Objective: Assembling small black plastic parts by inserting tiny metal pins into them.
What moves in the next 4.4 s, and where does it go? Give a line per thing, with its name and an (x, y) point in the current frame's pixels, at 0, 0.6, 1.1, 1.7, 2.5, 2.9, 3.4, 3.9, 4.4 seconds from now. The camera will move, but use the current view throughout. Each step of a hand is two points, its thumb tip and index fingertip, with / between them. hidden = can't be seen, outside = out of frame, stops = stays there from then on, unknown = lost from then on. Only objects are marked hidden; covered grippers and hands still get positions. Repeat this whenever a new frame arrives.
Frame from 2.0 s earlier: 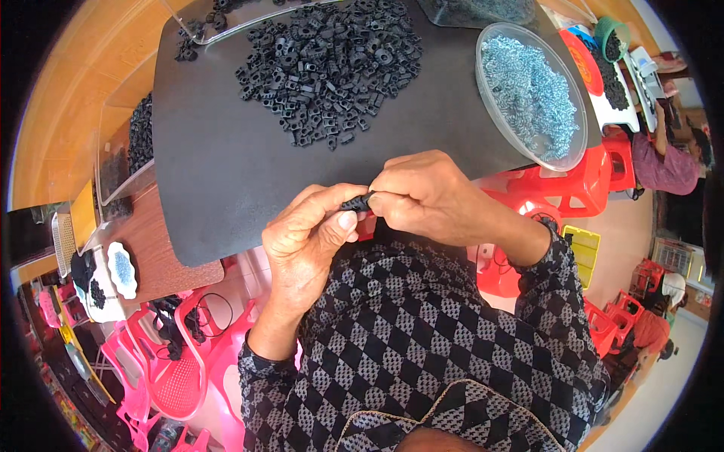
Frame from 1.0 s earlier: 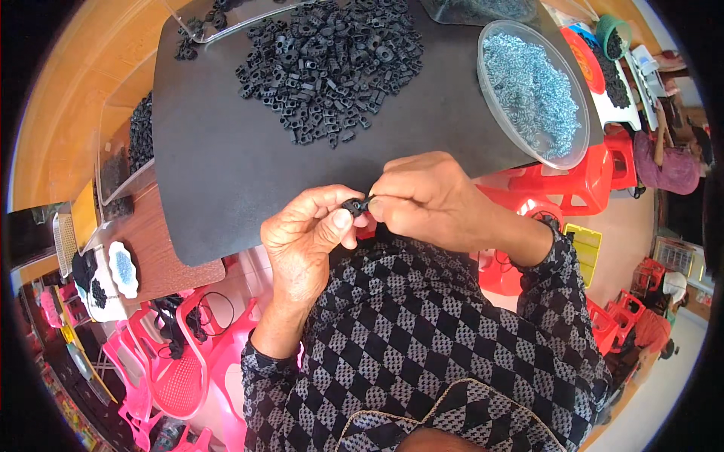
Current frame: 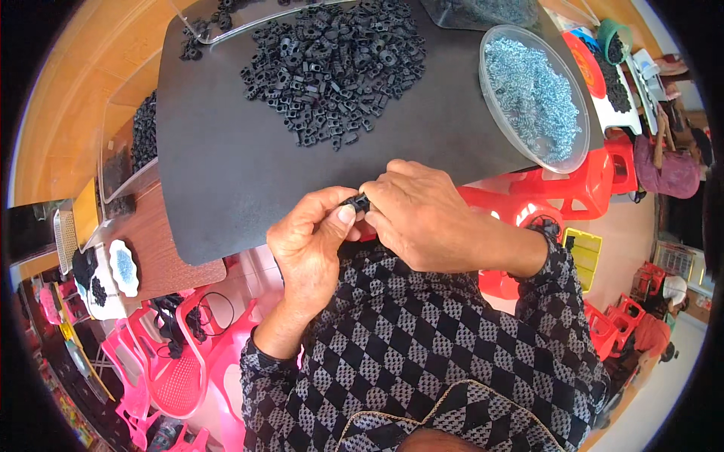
black plastic housing: (355, 203) (371, 197) (369, 199) outside hidden hidden hidden hidden hidden
black plastic housing: hidden hidden hidden hidden hidden hidden hidden (348, 142) (361, 179)
left hand: (351, 205)/(352, 193) (364, 204)/(371, 201) (363, 200)/(368, 202) (325, 175)/(324, 160) (370, 71)/(390, 48) (381, 75)/(389, 59) (368, 62)/(382, 45) (351, 145)/(350, 131) (360, 182)/(358, 166)
right hand: (373, 226)/(382, 213) (373, 215)/(391, 192) (372, 218)/(389, 201) outside (530, 38)/(534, 29) (497, 78)/(499, 67) (447, 110)/(444, 95) (425, 110)/(426, 102) (516, 111)/(513, 104)

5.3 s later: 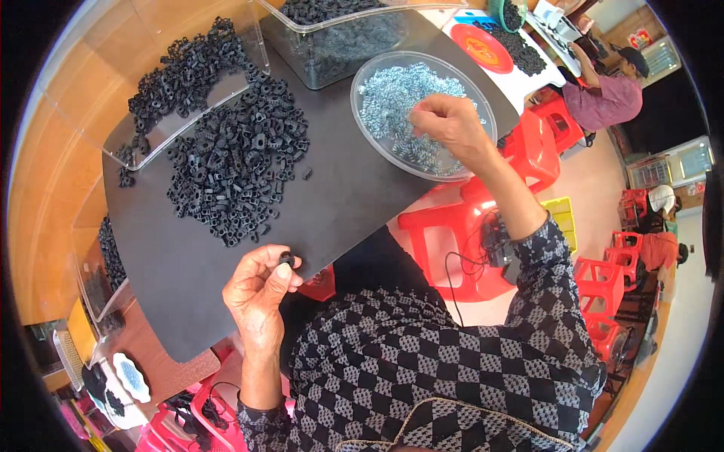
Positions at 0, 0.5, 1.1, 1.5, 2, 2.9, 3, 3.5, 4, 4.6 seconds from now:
black plastic housing: (286, 260) (291, 251) (259, 247) hidden hidden hidden hidden hidden hidden hidden
tangle of tiny metal springs: hidden (392, 131) (284, 187) (283, 184) (276, 215) (277, 220) (276, 220) (271, 221) (274, 226) (270, 228)
left hand: (286, 263)/(281, 249) (290, 252)/(288, 242) (260, 250)/(257, 233) (262, 246)/(261, 235) (281, 227)/(276, 207) (275, 229)/(271, 225) (273, 226)/(272, 224) (271, 222)/(274, 222) (262, 216)/(274, 233) (262, 215)/(270, 228)
right hand: (416, 118)/(415, 121) (395, 117)/(396, 129) (318, 179)/(310, 165) (299, 187)/(297, 179) (294, 213)/(294, 210) (288, 202)/(303, 207) (291, 193)/(307, 197) (285, 217)/(285, 219) (286, 218)/(282, 211) (302, 194)/(301, 185)

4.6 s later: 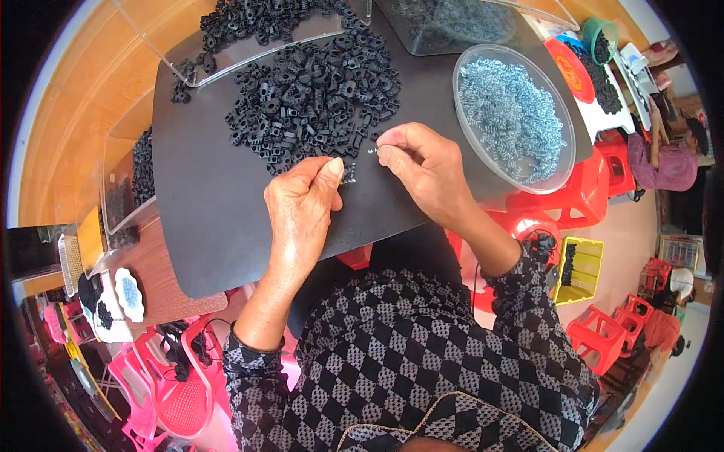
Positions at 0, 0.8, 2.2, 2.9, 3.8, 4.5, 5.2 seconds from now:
black plastic housing: hidden (324, 205) (337, 230) (343, 220) (340, 224) (345, 237) (346, 234)
small black plastic insert: (391, 137) (391, 137) (391, 137) (369, 178) (345, 214) (353, 232) (354, 225)
tiny metal spring: (372, 150) (363, 178) (338, 228) (344, 217) hidden hidden hidden
left hand: (339, 162)/(340, 178) (330, 208)/(326, 186) (339, 236)/(339, 219) (344, 223)/(343, 212) (345, 232)/(340, 213) (356, 244)/(346, 227) (349, 243)/(345, 230)
right hand: (384, 154)/(384, 145) (376, 179)/(377, 166) (403, 162)/(400, 145) (379, 183)/(374, 171) (355, 217)/(349, 207) (363, 239)/(360, 223) (363, 232)/(374, 224)

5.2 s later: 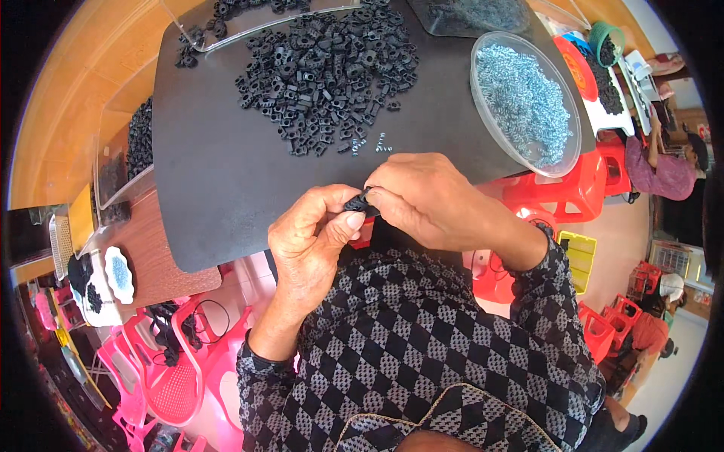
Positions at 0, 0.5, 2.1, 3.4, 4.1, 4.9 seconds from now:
left hand: (360, 214)/(356, 201) (357, 216)/(352, 200) (353, 203)/(363, 201) (316, 151)/(317, 133) (343, 88)/(332, 76) (333, 168)/(320, 153)
right hand: (375, 203)/(387, 195) (373, 209)/(376, 201) (370, 217)/(383, 192) outside (522, 21)/(529, 10) (388, 163)/(389, 149)

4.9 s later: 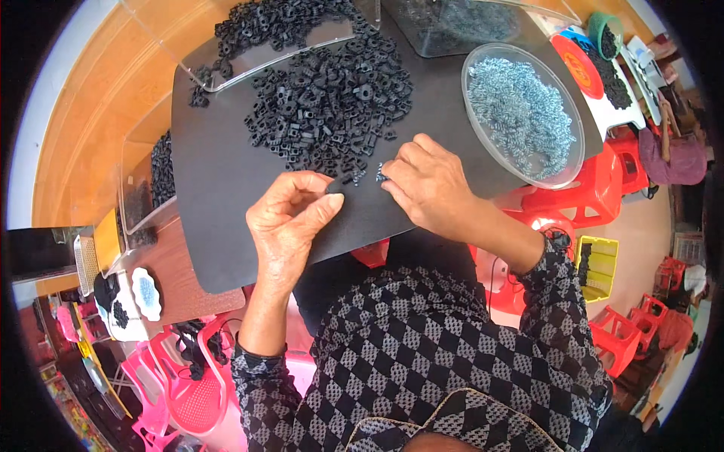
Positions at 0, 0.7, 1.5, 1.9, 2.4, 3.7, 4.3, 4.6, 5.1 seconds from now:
black plastic housing: (335, 188) (326, 199) (352, 214) (359, 217) hidden (348, 218) (343, 206) (341, 213) (348, 219)
small black plastic insert: (389, 136) (389, 136) (389, 136) (389, 136) (389, 136) hidden (353, 213) (349, 218) (374, 211)
tiny metal spring: (381, 179) (370, 195) (360, 216) hidden hidden hidden hidden hidden (345, 220)
left hand: (339, 196)/(326, 184) (328, 203)/(321, 185) (349, 216)/(344, 207) (356, 218)/(355, 207) (358, 225)/(357, 212) (349, 220)/(349, 212) (345, 211)/(339, 200) (345, 218)/(336, 205) (346, 223)/(346, 208)
right hand: (392, 187)/(391, 174) (386, 195)/(389, 187) (373, 225)/(381, 215) (375, 231)/(374, 216) (372, 239)/(362, 219) (399, 159)/(404, 153) (364, 217)/(366, 204) (362, 224)/(370, 213) (385, 219)/(386, 209)

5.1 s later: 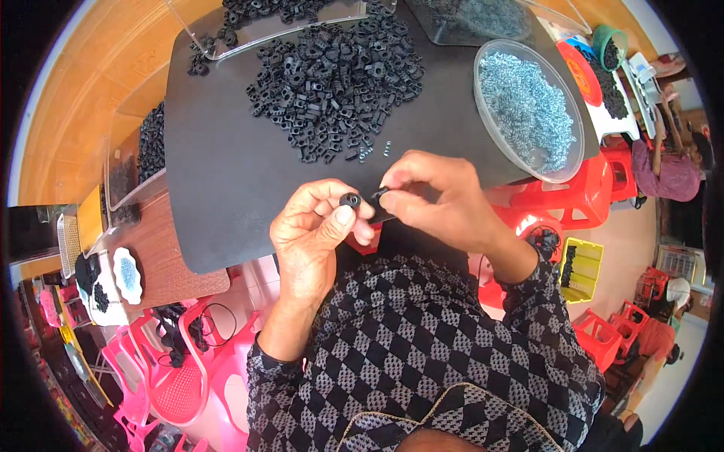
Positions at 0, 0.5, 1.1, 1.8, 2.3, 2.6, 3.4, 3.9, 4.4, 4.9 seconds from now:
black plastic housing: (351, 201) (366, 204) (363, 208) (363, 209) (365, 214) (366, 218) (365, 220) (360, 215) stops
small black plastic insert: (380, 193) (378, 196) (377, 202) (378, 204) (376, 209) (376, 210) (373, 216) (370, 213) stops
left hand: (349, 205)/(349, 190) (360, 209)/(368, 197) (364, 215)/(365, 200) (364, 216)/(364, 197) (366, 221)/(366, 205) (367, 223)/(369, 210) (368, 224)/(368, 216) (362, 220)/(361, 210) stops
right hand: (388, 203)/(390, 193) (389, 201)/(393, 192) (388, 203)/(391, 194) (390, 206)/(397, 200) (389, 210)/(394, 204) (390, 213)/(394, 205) (389, 234)/(403, 224) (386, 232)/(388, 220) (383, 230)/(387, 216) (377, 226)/(392, 217)

